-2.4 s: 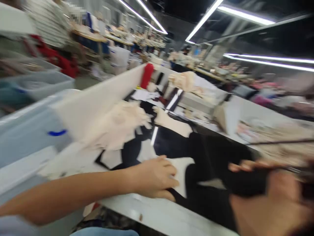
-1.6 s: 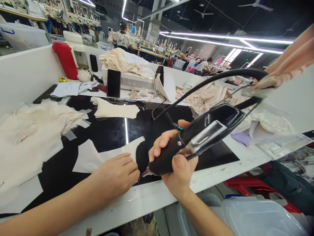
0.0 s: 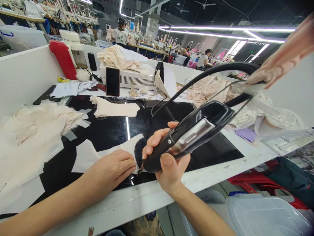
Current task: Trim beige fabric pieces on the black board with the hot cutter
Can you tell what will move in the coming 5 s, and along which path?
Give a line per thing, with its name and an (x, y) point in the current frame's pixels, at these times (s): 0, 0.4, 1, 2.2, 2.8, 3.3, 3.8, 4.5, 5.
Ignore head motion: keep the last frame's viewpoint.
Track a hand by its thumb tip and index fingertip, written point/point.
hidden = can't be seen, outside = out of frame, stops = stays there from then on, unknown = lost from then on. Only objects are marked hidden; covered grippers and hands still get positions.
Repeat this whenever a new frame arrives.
black handheld hot cutter: (187, 136) (186, 136) (187, 134) (187, 128) (187, 127) (182, 132) (198, 120) (195, 122) (199, 120)
beige fabric piece: (119, 153) (120, 154) (120, 155) (120, 154) (120, 154) (120, 153) (127, 176) stops
left hand: (135, 167)/(138, 171) (133, 167)/(136, 172) (127, 171)/(138, 174) (126, 171)/(137, 172) (124, 170)/(137, 173) (128, 171)/(137, 169) (130, 186)/(138, 188) (145, 167)/(150, 160) (145, 167)/(151, 160)
right hand: (162, 153)/(171, 127) (162, 154)/(171, 128) (161, 151)/(170, 127) (161, 146)/(171, 124) (159, 145)/(170, 124) (154, 148)/(166, 126) (179, 123)/(187, 115) (173, 128)/(180, 123) (176, 126)/(184, 121)

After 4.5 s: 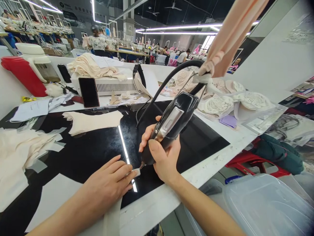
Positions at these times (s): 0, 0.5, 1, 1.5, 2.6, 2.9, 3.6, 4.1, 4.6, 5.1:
black handheld hot cutter: (169, 128) (172, 127) (170, 129) (170, 134) (157, 134) (163, 131) (164, 141) (170, 138) (168, 140) (178, 152)
beige fabric piece: (112, 200) (112, 200) (112, 202) (111, 204) (109, 207) (110, 207) (109, 208) (108, 209) (110, 209) (110, 195)
left hand: (133, 183)/(139, 173) (133, 183)/(140, 173) (131, 180)/(139, 173) (129, 182)/(138, 174) (115, 188)/(126, 186) (116, 188)/(127, 185) (114, 189)/(126, 185) (114, 190)/(126, 186) (112, 189)/(126, 184) (90, 213)/(121, 183)
right hand: (148, 140)/(156, 131) (150, 138)/(159, 129) (151, 138)/(159, 126) (150, 146)/(158, 127) (137, 147)/(147, 128) (141, 141)/(151, 124) (143, 154)/(151, 131) (150, 149)/(159, 130) (149, 152)/(157, 131) (151, 168)/(161, 141)

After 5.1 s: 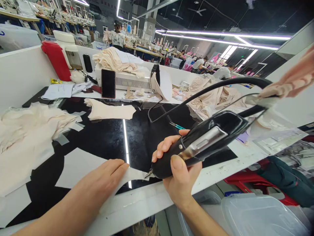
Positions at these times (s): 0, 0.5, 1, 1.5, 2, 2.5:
black handheld hot cutter: (199, 144) (201, 148) (200, 151) (185, 130) (179, 131) (174, 126)
beige fabric piece: (118, 177) (120, 167) stops
left hand: (100, 188)/(128, 169) (109, 176)/(131, 168) (131, 209)/(140, 173) (129, 216)/(140, 176) stops
right hand: (171, 154)/(181, 134) (171, 159)/(182, 138) (168, 164)/(180, 139) (164, 136)/(172, 124) (156, 138)/(167, 124) (152, 132)/(161, 123)

